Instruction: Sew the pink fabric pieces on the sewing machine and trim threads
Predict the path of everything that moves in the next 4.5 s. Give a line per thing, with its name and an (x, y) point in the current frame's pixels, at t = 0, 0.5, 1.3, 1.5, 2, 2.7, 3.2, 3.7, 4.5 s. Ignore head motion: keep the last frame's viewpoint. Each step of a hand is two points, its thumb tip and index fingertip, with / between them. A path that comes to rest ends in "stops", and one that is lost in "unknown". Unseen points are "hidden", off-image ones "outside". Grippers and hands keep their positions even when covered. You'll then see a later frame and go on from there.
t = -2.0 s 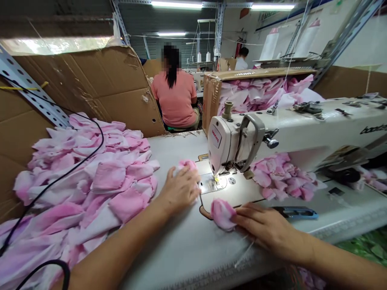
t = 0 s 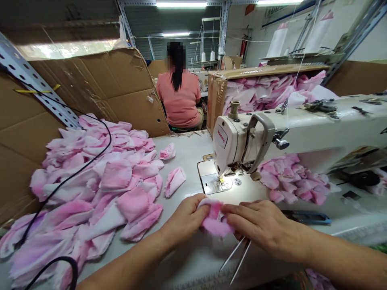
pink fabric piece: (215, 218) (225, 215) (225, 210) (227, 210) (228, 209) (226, 211) (219, 212) (218, 207) (218, 205)
pink fabric piece: (175, 181) (175, 181) (175, 181) (175, 181) (175, 181) (175, 181) (175, 181) (180, 182) (197, 218)
metal tweezers: (238, 255) (244, 241) (227, 209) (234, 203) (254, 192) (247, 237) (245, 240) (245, 238) (236, 226)
left hand: (214, 205)/(215, 214) (221, 208)/(233, 203) (216, 218)/(229, 213) (216, 217)/(227, 216) (214, 217)/(226, 217) (217, 219)/(229, 216) (209, 213)/(208, 214) (169, 186)/(175, 186) (198, 221)/(199, 221)
right hand: (238, 227)/(227, 222) (238, 229)/(227, 223) (228, 207)/(226, 207) (236, 203)/(236, 207) (257, 193)/(251, 191) (242, 222)/(226, 213) (239, 224)/(222, 215) (238, 223)/(225, 216) (227, 219)/(216, 204)

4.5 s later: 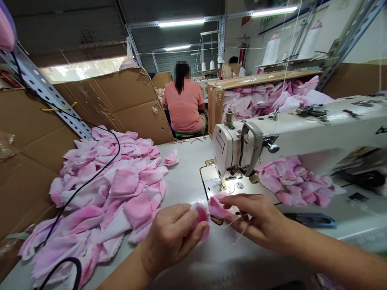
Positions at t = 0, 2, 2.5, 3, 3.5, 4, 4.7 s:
pink fabric piece: (220, 207) (222, 207) (220, 206) (218, 205) (220, 204) (222, 206) (229, 205)
pink fabric piece: (200, 219) (212, 192) (210, 190) (208, 189) (208, 187) (208, 192) (220, 191)
left hand: (201, 223)/(202, 222) (221, 205)/(215, 211) unknown
right hand: (229, 220)/(218, 207) (225, 219)/(226, 215) unknown

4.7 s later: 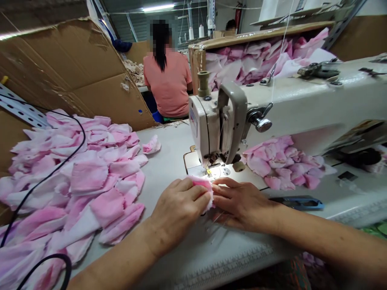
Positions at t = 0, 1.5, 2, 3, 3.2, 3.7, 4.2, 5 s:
pink fabric piece: (200, 184) (195, 178) (195, 174) (197, 175) (198, 175) (198, 173) (198, 173) (198, 177)
metal tweezers: (218, 228) (223, 227) (222, 225) (224, 223) stops
left hand: (211, 202)/(212, 199) (202, 193)/(206, 192) (203, 185)/(207, 188) (203, 188)/(208, 190) (203, 188)/(209, 190) (207, 189)/(211, 188) (210, 189)/(213, 189) (200, 194)/(212, 189)
right hand: (214, 219)/(210, 204) (218, 219)/(211, 202) (218, 219)/(211, 201) (220, 215)/(213, 201) stops

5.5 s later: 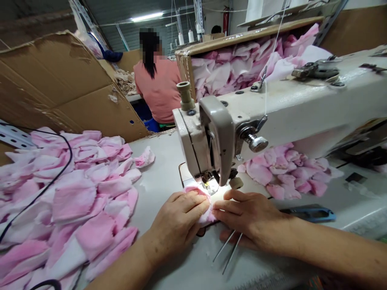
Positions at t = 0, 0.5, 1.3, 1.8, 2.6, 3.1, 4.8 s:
pink fabric piece: (208, 213) (209, 213) (209, 209) (208, 207) (208, 204) (208, 202) (207, 199)
pink fabric piece: (195, 192) (194, 189) (194, 190) (191, 184) (190, 182) (187, 182) (186, 180)
metal tweezers: (229, 247) hidden hidden hidden hidden (223, 188) (223, 195)
left hand: (201, 216)/(213, 206) (204, 209)/(214, 200) (203, 210)/(212, 200) (206, 203)/(210, 197) stops

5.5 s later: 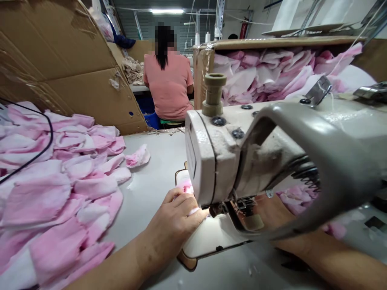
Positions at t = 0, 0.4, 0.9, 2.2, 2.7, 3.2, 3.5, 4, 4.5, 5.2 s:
pink fabric piece: (195, 201) (189, 191) (189, 191) (193, 203) stops
metal tweezers: (220, 215) (217, 213) (215, 213) (363, 256) (345, 229) (286, 229) (245, 254) (242, 257) (236, 277) (228, 287)
blue thread snips: (296, 263) (296, 263) (296, 263) (358, 247) (365, 224) outside stops
tiny pink fabric scrap: hidden hidden hidden hidden hidden hidden outside outside (205, 288) (200, 276)
right hand: (236, 210)/(243, 222) (232, 210)/(238, 218) (231, 208)/(242, 216) outside/(356, 244) (367, 234)/(337, 217) (285, 231)/(281, 230) (225, 278)/(239, 287) (215, 284)/(215, 286) outside outside

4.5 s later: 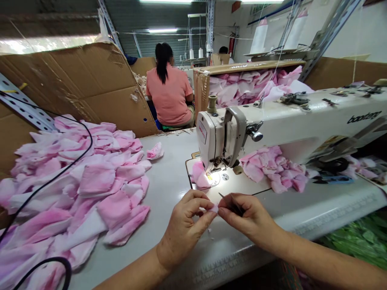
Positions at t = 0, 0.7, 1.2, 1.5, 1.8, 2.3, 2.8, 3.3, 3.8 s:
metal tweezers: (230, 202) (226, 210) (221, 207) (221, 207) (222, 205) (219, 207) (210, 204) (208, 212) (209, 211)
tiny pink fabric scrap: (213, 209) (210, 204) (205, 202) (206, 202) (205, 200) (203, 206) (197, 208) (197, 220) (198, 219)
left hand: (214, 211)/(216, 212) (210, 200)/(210, 205) (208, 198)/(207, 202) (208, 200)/(207, 202) (198, 188)/(200, 195) (196, 176)/(199, 177) (198, 191)/(204, 195) (207, 189)/(211, 180) (203, 187)/(202, 190)
right hand: (217, 210)/(222, 218) (223, 215)/(222, 216) (222, 213)/(217, 217) (224, 212)/(224, 222) (226, 209)/(230, 221) (225, 211)/(229, 222) (216, 206)/(216, 215) (217, 213)/(220, 222) (216, 210)/(222, 222)

